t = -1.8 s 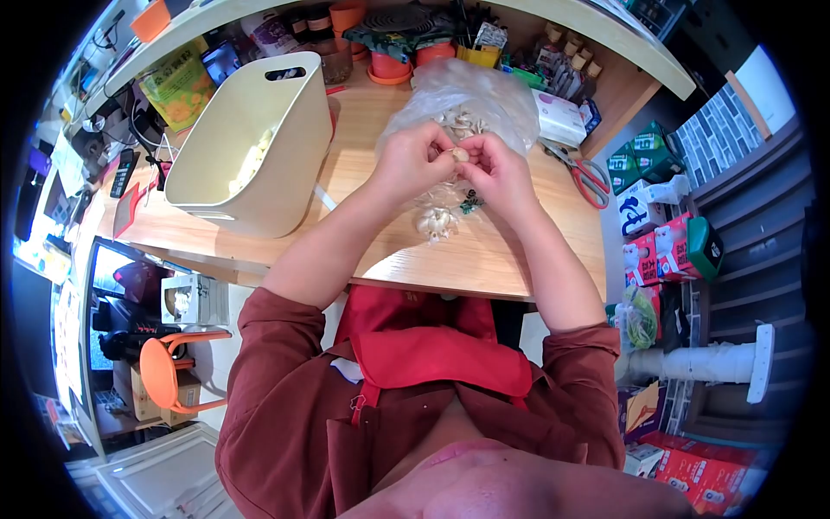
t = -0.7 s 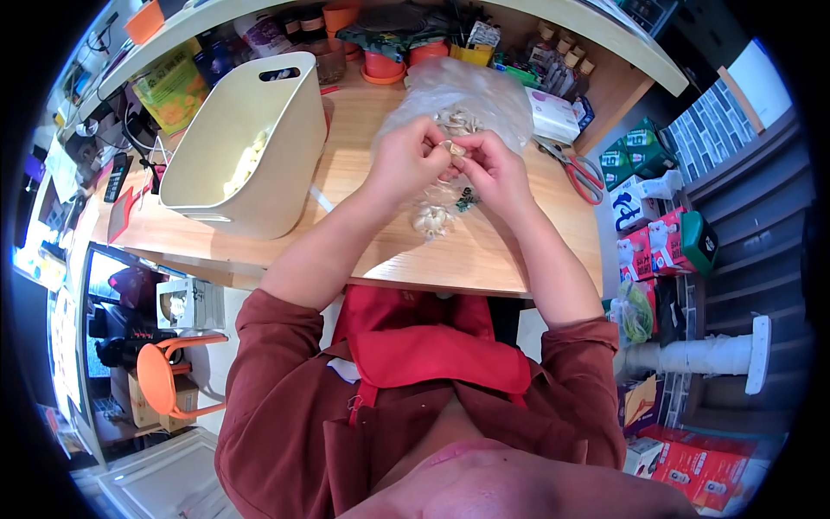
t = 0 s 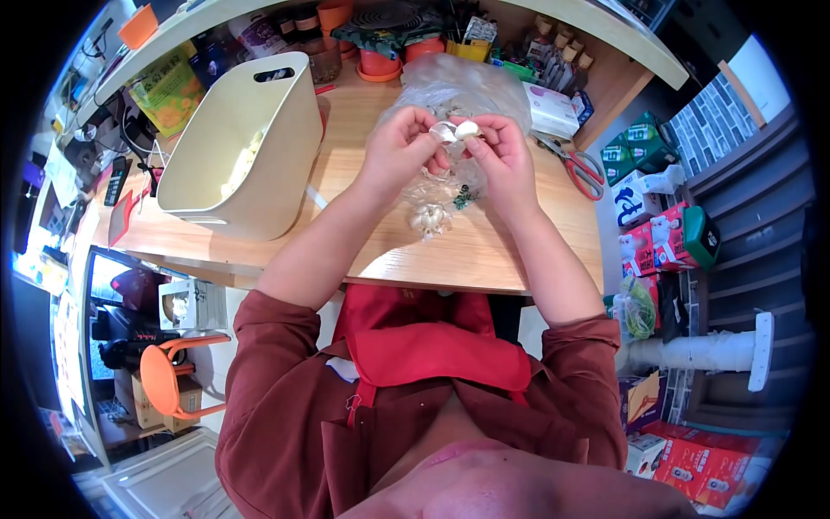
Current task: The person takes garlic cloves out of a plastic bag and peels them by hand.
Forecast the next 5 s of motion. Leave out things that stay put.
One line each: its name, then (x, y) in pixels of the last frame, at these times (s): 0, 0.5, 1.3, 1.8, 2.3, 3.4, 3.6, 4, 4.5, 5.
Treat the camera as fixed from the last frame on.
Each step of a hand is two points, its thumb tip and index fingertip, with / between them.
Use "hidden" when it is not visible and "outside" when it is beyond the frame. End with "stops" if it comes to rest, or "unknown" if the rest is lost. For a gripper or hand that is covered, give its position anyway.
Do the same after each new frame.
garlic clove: (467, 130) (458, 136) (460, 137) (461, 142) (457, 146) (461, 138) (456, 140) (460, 140) (455, 145) (461, 138)
left hand: (438, 133)/(439, 130) (446, 139)/(440, 116) (448, 148)/(448, 129) (448, 149)/(452, 135) (445, 152)/(448, 138) (448, 144)/(445, 136) (440, 145)/(436, 144) (429, 136)/(432, 122) (440, 147)/(452, 130) (455, 152)/(454, 129)
right hand: (470, 138)/(473, 123) (459, 146)/(454, 127) (465, 141)/(458, 128) (465, 144)/(459, 132) (464, 146)/(458, 136) (473, 139)/(464, 128) (464, 141)/(461, 131) (469, 141)/(463, 129) (466, 144)/(457, 139) (476, 137)/(469, 131)

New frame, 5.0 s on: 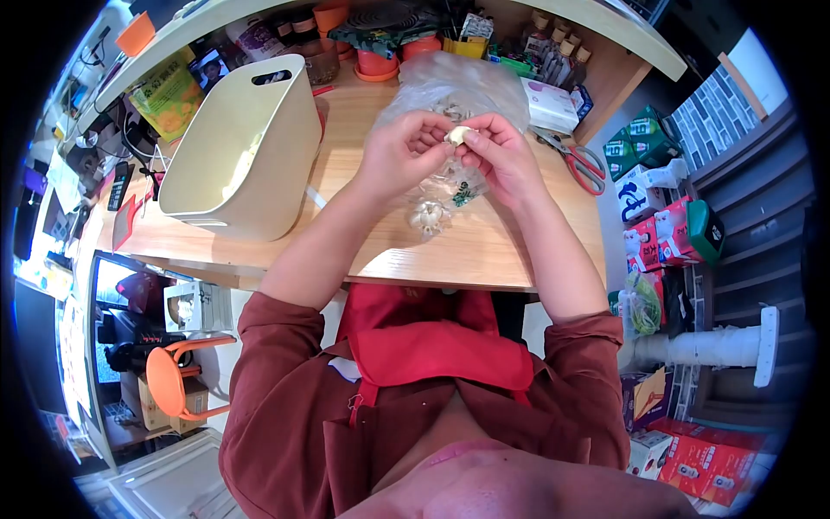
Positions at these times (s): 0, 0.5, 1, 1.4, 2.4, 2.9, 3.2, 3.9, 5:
garlic clove: (458, 135) (454, 141) (449, 147) (455, 143) (452, 142) (451, 138) (452, 138) (439, 143) (430, 118)
left hand: (451, 149)/(451, 126) (444, 150)/(447, 133) (433, 140)/(438, 133) (439, 141)/(439, 134) (448, 151)/(447, 130) (449, 145)/(449, 131) (449, 143)/(450, 130) (450, 153)/(445, 128) (434, 131)/(431, 104)
right hand: (472, 133)/(465, 127) (466, 138)/(460, 132) (460, 142)/(455, 138) (469, 134)/(459, 132) (457, 139)/(458, 134) (469, 130)/(462, 133) (468, 130)/(462, 133) (453, 142)/(456, 142) (452, 158)/(457, 137)

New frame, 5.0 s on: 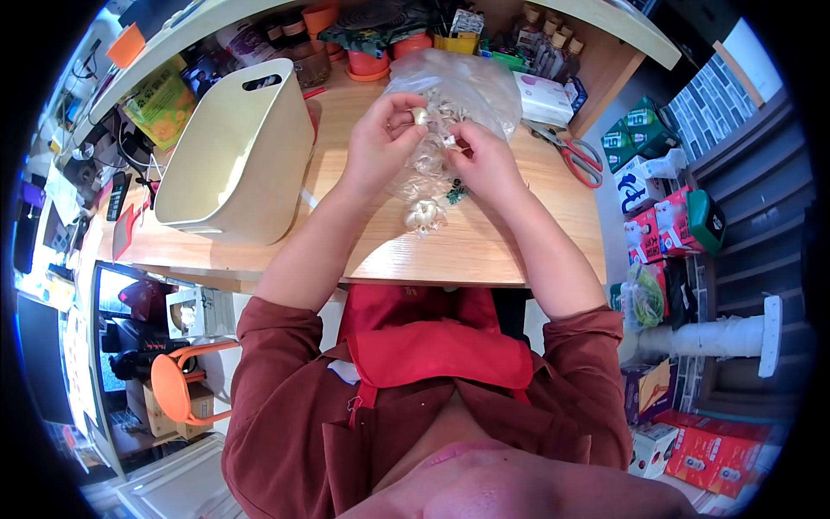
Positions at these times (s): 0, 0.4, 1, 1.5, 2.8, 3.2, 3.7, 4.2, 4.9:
garlic clove: (420, 117) (433, 130) (427, 123) (436, 131) (427, 131) hidden hidden hidden hidden
garlic bulb: (424, 215) (424, 215) (424, 215) (424, 215) (424, 215) (423, 217) (425, 213) (442, 138) (426, 134)
left hand: (425, 129)/(421, 103) (437, 144)/(436, 113) (432, 128)/(433, 106) (428, 126)/(436, 121) (439, 144)/(434, 131) (235, 130)/(233, 111) (362, 175)/(363, 159) (437, 137)/(436, 114) (423, 129)/(429, 118)
right hand: (445, 156)/(449, 135) (450, 141)/(452, 128) (458, 138)/(459, 127) (446, 148)/(448, 128) (447, 153)/(437, 140) (423, 225)/(414, 206) (432, 230)/(417, 207) (435, 155)/(446, 132) (430, 152)/(437, 127)

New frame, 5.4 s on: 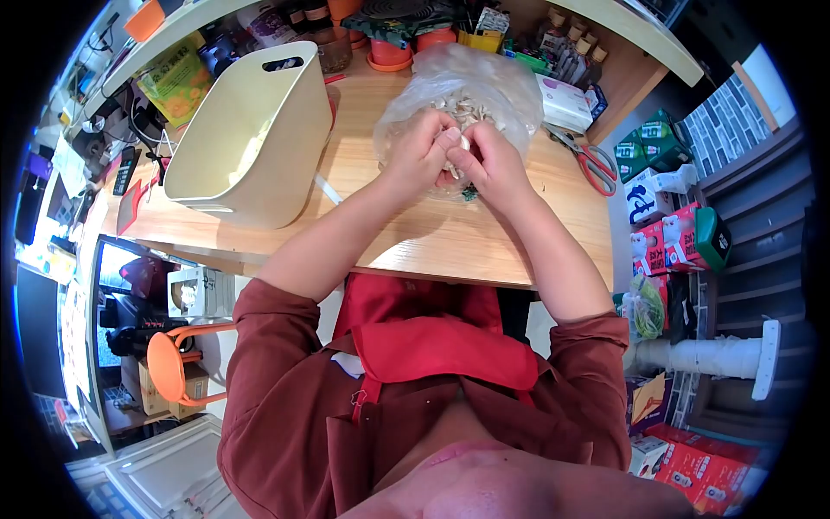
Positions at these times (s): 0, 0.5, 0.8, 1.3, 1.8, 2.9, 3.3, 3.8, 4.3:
garlic bulb: (453, 154) (451, 158) (438, 144) (448, 157) (441, 158) (435, 213) stops
garlic clove: hidden hidden hidden hidden (468, 129) (455, 146) (453, 154) (455, 149) (474, 126)
left hand: (453, 131)/(454, 137) (446, 129)/(447, 137) (430, 113)/(443, 127) (441, 124)/(445, 137) (447, 130)/(451, 142) (449, 143)/(451, 140) (449, 152)/(449, 149) (443, 148)/(444, 147) (431, 135)/(430, 136)
right hand: (448, 149)/(466, 147) (456, 142)/(457, 153) (472, 127)/(459, 138) (454, 143)/(455, 149) (472, 130)/(462, 132) (460, 155)/(462, 138) (459, 163)/(465, 153) (457, 160)/(463, 148) (474, 131)/(463, 123)

